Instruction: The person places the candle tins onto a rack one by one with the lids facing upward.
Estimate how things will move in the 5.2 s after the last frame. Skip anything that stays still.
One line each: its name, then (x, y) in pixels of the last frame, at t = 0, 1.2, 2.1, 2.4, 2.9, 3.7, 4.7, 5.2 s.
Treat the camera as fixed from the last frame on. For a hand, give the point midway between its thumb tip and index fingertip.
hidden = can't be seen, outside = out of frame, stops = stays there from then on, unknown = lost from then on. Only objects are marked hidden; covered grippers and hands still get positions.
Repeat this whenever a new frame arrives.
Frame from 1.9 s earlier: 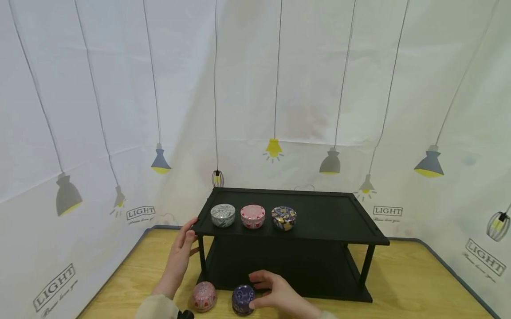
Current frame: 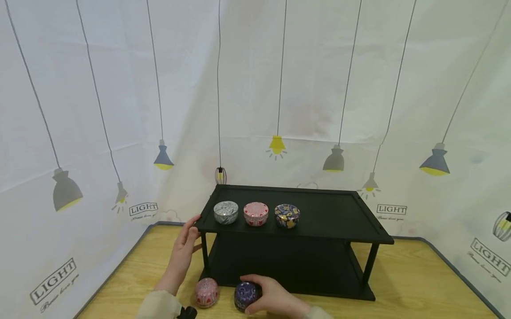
purple patterned candle tin: (246, 296) (248, 295) (249, 292) (248, 291) (249, 289) (249, 286) stops
right hand: (243, 286) (245, 286) (246, 283) (247, 282) (247, 277) stops

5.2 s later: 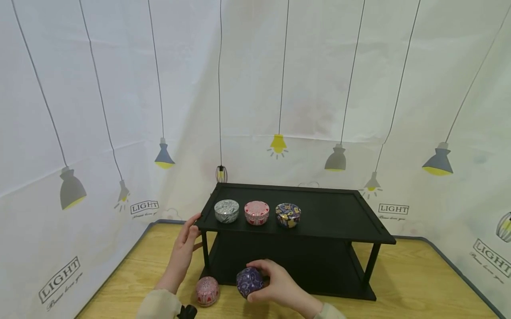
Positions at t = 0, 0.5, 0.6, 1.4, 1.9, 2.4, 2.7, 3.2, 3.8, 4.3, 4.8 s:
purple patterned candle tin: (250, 282) (250, 281) (250, 281) (251, 280) (252, 279) (255, 277) (256, 277) (259, 275) stops
right hand: (249, 274) (249, 272) (250, 272) (251, 271) (252, 270) (253, 270) (254, 269) (256, 268) stops

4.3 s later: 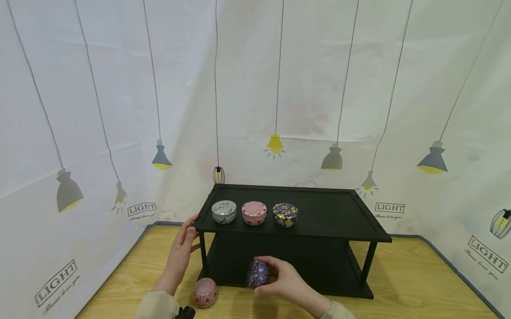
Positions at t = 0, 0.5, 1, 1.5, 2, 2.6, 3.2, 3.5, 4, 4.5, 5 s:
purple patterned candle tin: (258, 274) (259, 274) (261, 273) (264, 273) (265, 273) (269, 271) (270, 269) (271, 269) (272, 266) stops
right hand: (255, 266) (257, 268) (259, 265) (262, 265) (264, 263) (267, 262) (268, 261) (269, 260) (270, 258) stops

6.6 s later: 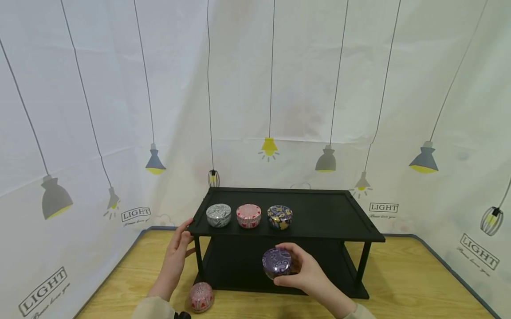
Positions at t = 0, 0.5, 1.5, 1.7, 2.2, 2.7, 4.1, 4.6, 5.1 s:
purple patterned candle tin: (277, 263) (279, 263) (285, 261) (286, 260) (289, 258) (292, 256) (302, 242) (306, 236) (309, 229)
right hand: (274, 256) (276, 255) (282, 254) (283, 253) (286, 251) (288, 250) (298, 237) (301, 230) (303, 223)

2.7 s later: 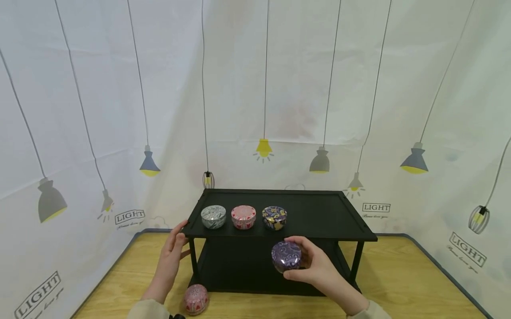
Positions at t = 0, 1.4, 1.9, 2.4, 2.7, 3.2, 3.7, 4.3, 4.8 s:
purple patterned candle tin: (287, 256) (296, 243) (300, 236) (303, 229) (303, 224) (307, 217) (310, 210) stops
right hand: (283, 250) (293, 237) (296, 231) (298, 224) (298, 220) (301, 213) (303, 208) stops

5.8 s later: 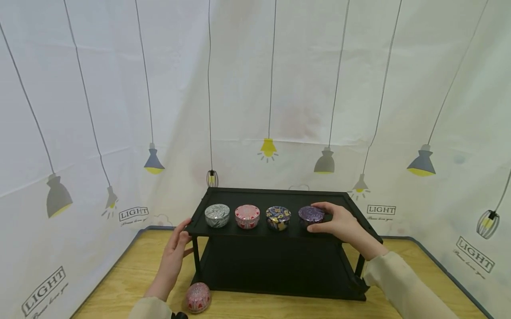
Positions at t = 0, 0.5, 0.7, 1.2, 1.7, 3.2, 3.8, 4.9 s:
right hand: (307, 212) (308, 213) (307, 214) (310, 214) (320, 214) (303, 248) (287, 257) (245, 272)

